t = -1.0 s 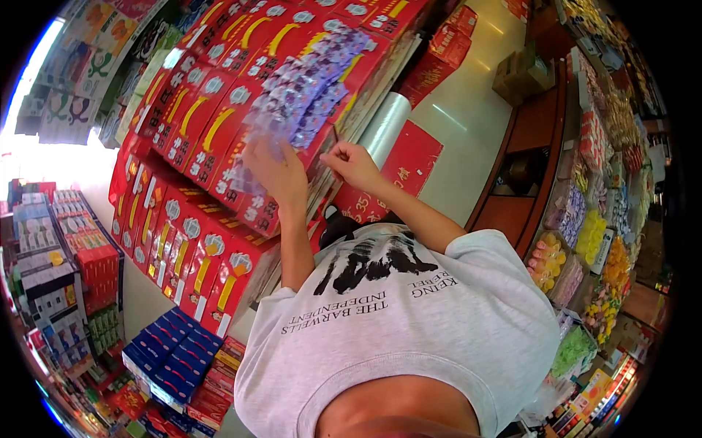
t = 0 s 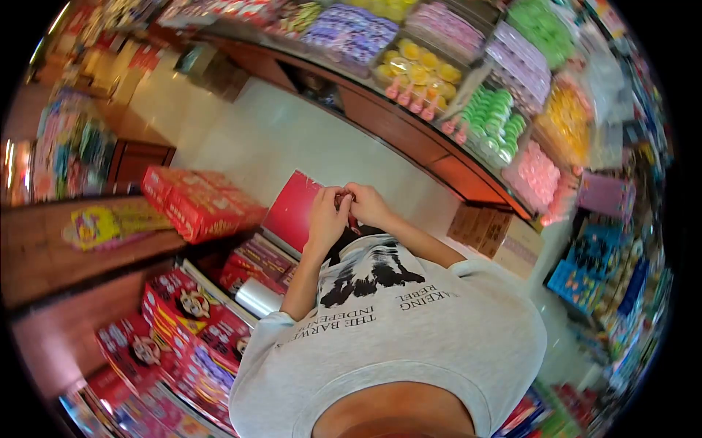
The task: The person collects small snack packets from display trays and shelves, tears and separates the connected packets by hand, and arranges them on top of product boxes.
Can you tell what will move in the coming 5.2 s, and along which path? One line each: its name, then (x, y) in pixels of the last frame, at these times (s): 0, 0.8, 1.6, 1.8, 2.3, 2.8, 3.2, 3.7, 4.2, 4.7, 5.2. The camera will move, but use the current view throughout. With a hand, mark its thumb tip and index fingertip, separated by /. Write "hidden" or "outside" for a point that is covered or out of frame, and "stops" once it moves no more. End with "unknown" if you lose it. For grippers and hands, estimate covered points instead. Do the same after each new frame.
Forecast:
small purple snack packet: hidden hidden (367, 32) (377, 31) (388, 37) (325, 64) (279, 193) (311, 300) (323, 373) (293, 423) (286, 425)
left hand: (349, 199)/(342, 192) (315, 94)/(311, 91) (357, 44)/(353, 46) (375, 42)/(370, 43) (382, 43)/(377, 45) (316, 68)/(328, 76) (275, 200)/(293, 200) (308, 310)/(316, 300) (325, 382)/(327, 372) (297, 420)/(297, 426) (289, 421)/(287, 430)
right hand: (346, 200)/(344, 197) (316, 102)/(320, 100) (360, 44)/(364, 43) (380, 38)/(389, 36) (382, 45)/(392, 42) (324, 60)/(327, 64) (275, 186)/(279, 185) (310, 295)/(313, 287) (323, 366)/(326, 359) (294, 413)/(299, 410) (287, 417)/(293, 411)

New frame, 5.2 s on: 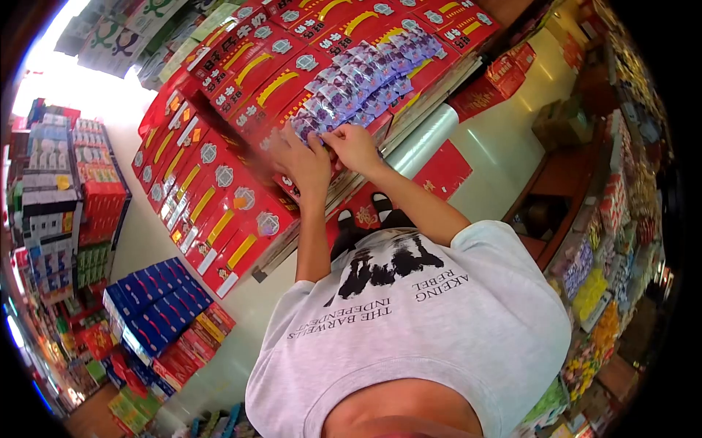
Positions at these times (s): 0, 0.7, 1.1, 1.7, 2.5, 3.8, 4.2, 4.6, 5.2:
small purple snack packet: (305, 128) (323, 124) hidden hidden hidden hidden hidden hidden hidden
small purple snack packet: hidden hidden hidden hidden hidden (590, 275) (582, 271) (588, 256) (552, 213)
left hand: (312, 136)/(286, 125) (314, 139)/(295, 120) (446, 162)/(432, 149) (553, 286)/(545, 285) (588, 254)/(584, 255) (588, 277)/(589, 273) (584, 270)/(583, 265) (586, 252)/(584, 249) (545, 203)/(544, 202)
right hand: (326, 136)/(331, 147) (364, 170)/(370, 180) (492, 232)/(493, 237) (541, 280)/(544, 284) (592, 250)/(589, 250) (590, 277)/(588, 275) (585, 275)/(582, 279) (592, 262)/(590, 264) (560, 223)/(557, 226)

